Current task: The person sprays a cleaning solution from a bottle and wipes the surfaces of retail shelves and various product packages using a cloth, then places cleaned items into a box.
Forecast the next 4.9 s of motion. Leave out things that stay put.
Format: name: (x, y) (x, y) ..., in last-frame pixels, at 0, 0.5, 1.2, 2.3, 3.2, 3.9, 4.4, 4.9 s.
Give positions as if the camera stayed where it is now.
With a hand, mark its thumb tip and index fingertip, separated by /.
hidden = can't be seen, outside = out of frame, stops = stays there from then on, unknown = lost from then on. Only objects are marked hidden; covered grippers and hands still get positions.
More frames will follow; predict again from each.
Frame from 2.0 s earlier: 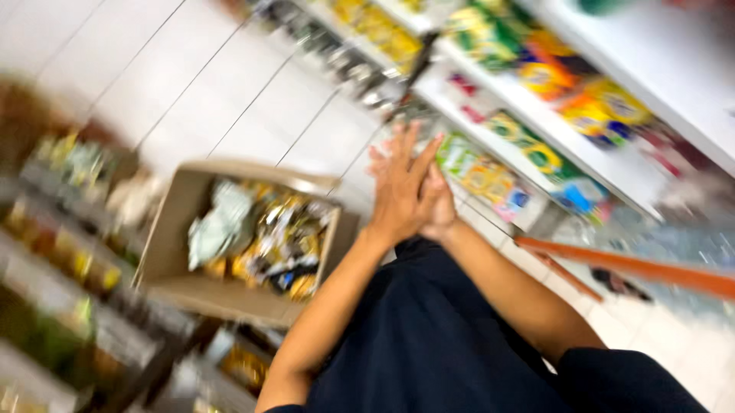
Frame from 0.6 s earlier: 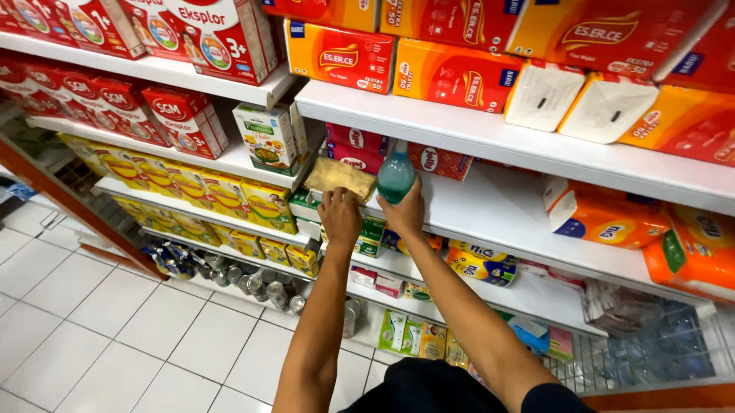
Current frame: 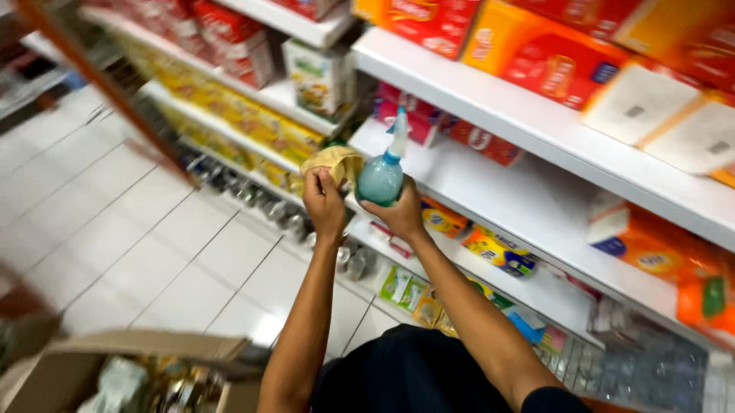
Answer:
blue-green spray bottle: (382, 176) (212, 376) outside outside outside hidden hidden hidden
yellow cleaning cloth: (333, 163) (207, 345) outside outside outside hidden hidden hidden
left hand: (323, 170)/(333, 173) (174, 381)/(192, 370) outside outside outside unknown
right hand: (363, 203)/(389, 172) (261, 377)/(241, 321) outside outside outside unknown

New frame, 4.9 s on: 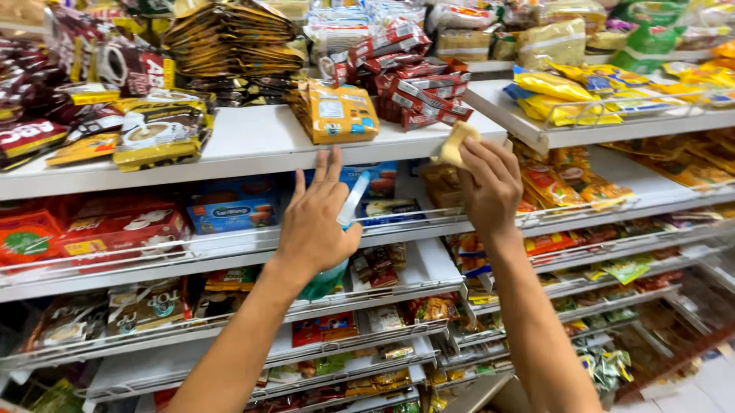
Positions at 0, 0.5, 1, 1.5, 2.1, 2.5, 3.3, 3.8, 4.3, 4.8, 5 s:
blue-green spray bottle: (327, 262) (336, 266) (347, 253) (323, 251) (310, 235) (205, 229) (131, 265) (226, 261) (232, 254) (222, 269) (224, 263)
yellow cleaning cloth: (458, 146) (423, 162) (447, 150) (402, 168) (352, 150) (243, 136) (122, 144) (335, 99) (337, 122) (330, 125) (313, 123)
bundle of orange sachets: (335, 111) (335, 111) (335, 111) (335, 111) (326, 113) (221, 68) (76, 111) (104, 135) stops
left hand: (353, 222)/(340, 204) (357, 223)/(344, 209) (356, 215)/(344, 202) (335, 212)/(331, 188) (325, 175)/(319, 161) (201, 173)/(200, 149) (114, 201)/(109, 199) (245, 165)/(255, 170) (262, 160)/(268, 170) (251, 175)/(241, 193) (247, 178)/(237, 195)
right hand: (461, 160)/(462, 148) (421, 177)/(412, 165) (440, 166)/(443, 146) (398, 169)/(405, 153) (332, 153)/(343, 121) (238, 131)/(229, 93) (133, 149)/(65, 83) (309, 86)/(331, 90) (315, 126)/(343, 110) (336, 128)/(338, 111) (321, 123)/(323, 107)

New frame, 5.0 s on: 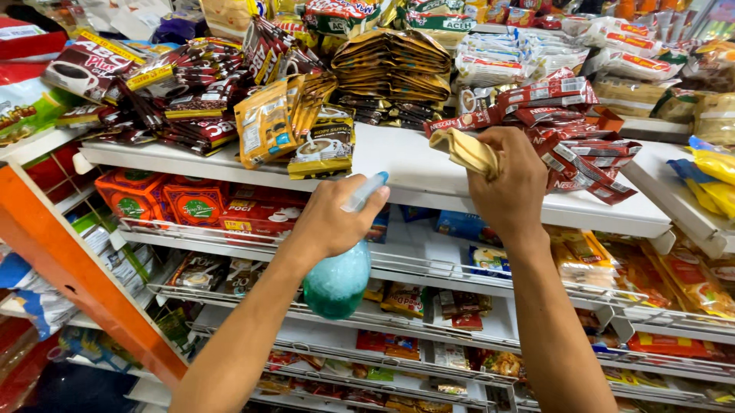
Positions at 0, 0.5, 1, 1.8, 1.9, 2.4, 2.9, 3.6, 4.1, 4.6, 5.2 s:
blue-green spray bottle: (339, 270) (344, 282) (341, 289) (338, 289) (338, 288) (340, 287) (338, 290) (364, 293) (364, 292) (359, 293) (355, 293)
yellow cleaning cloth: (469, 151) (430, 167) (383, 145) (385, 145) (395, 169) (364, 142) (431, 151) (448, 147) (449, 154) (370, 144) (441, 154)
left hand: (384, 192)/(368, 204) (380, 225)/(372, 215) (376, 232)/(370, 223) (373, 236)/(371, 227) (374, 236)/(372, 227) (373, 232)/(366, 230) (374, 237)/(372, 230) (404, 237)/(400, 224) (396, 237)/(389, 229) (389, 234)/(380, 229) (390, 235)/(386, 224)
right hand: (477, 153)/(487, 138) (421, 187)/(413, 165) (379, 156)/(382, 146) (387, 158)/(396, 158) (410, 184)/(415, 181) (379, 156)/(378, 153) (443, 159)/(448, 164) (460, 151)/(460, 149) (454, 164)/(468, 165) (379, 156)/(386, 158) (418, 157)/(425, 160)

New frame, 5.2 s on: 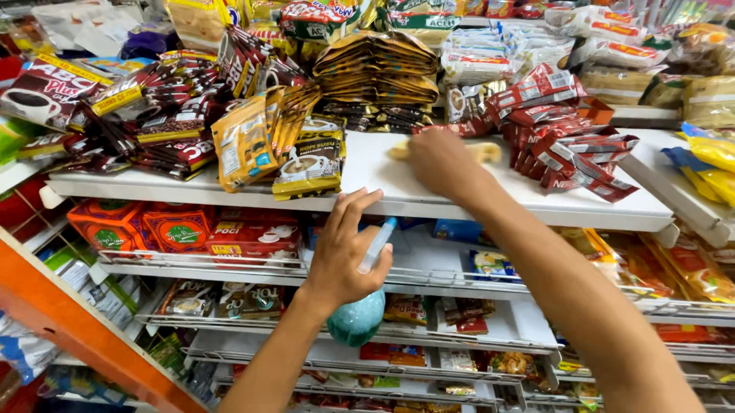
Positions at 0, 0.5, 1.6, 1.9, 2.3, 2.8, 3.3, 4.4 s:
blue-green spray bottle: (357, 311) (359, 308) (363, 310) (361, 307) (362, 308) (366, 308) (374, 309) (475, 320)
yellow cleaning cloth: (436, 153) (454, 155) (428, 147) (419, 191) (443, 161) (409, 181) (448, 205) (629, 244)
left hand: (389, 247)/(384, 235) (388, 248)/(379, 241) (391, 247)/(382, 240) (391, 249)/(382, 241) (393, 249)/(381, 243) (394, 249)/(385, 242) (404, 255)/(395, 239) (516, 271)/(516, 251)
right hand: (412, 157)/(419, 160) (463, 159)/(473, 170) (433, 161)/(434, 155) (451, 200)/(428, 184) (438, 162)/(442, 166) (435, 192)/(421, 183) (430, 228)/(410, 190) (599, 243)/(607, 217)

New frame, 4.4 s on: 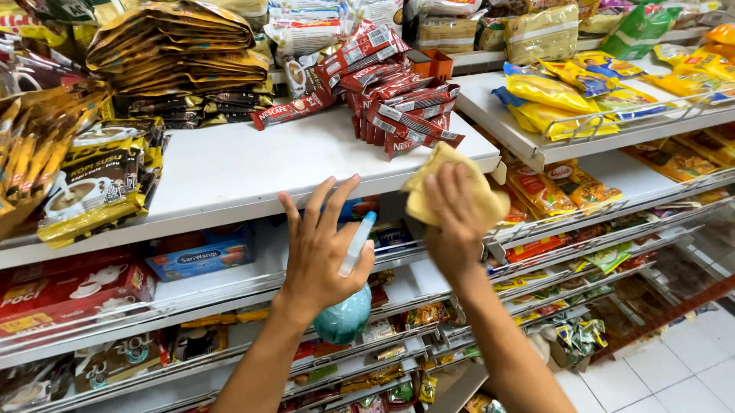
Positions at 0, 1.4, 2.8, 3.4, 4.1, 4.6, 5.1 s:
blue-green spray bottle: (343, 307) (185, 376) outside outside outside outside outside
yellow cleaning cloth: (454, 193) (235, 230) (166, 271) outside outside outside outside
left hand: (369, 248)/(367, 228) (192, 314)/(191, 300) (89, 360)/(91, 344) outside outside outside outside
right hand: (434, 198)/(431, 173) (228, 268)/(175, 257) (176, 292)/(116, 282) outside outside outside outside

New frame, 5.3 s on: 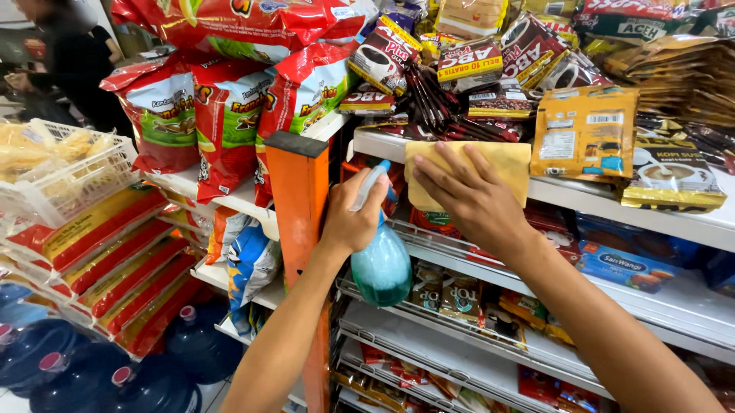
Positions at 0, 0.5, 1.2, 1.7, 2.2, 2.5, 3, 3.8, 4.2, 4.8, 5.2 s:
blue-green spray bottle: (380, 258) (382, 260) (397, 263) (392, 262) (388, 267) (415, 275) (422, 279) (533, 337) (646, 381) outside outside
yellow cleaning cloth: (469, 173) (412, 149) (478, 175) (461, 174) (434, 169) (484, 192) (482, 208) (636, 249) outside outside outside
left hand: (385, 176)/(385, 189) (376, 191)/(377, 194) (409, 179)/(408, 189) (394, 190)/(401, 195) (392, 204)/(390, 204) (430, 216)/(427, 213) (437, 219)/(437, 212) (592, 283)/(575, 266) (734, 339)/(703, 317) outside outside
right hand: (449, 200)/(415, 167) (392, 185)/(368, 153) (454, 202)/(425, 169) (433, 202)/(408, 172) (409, 203)/(398, 180) (450, 223)/(437, 184) (453, 226)/(447, 196) (598, 280)/(588, 236) outside/(730, 265) outside outside

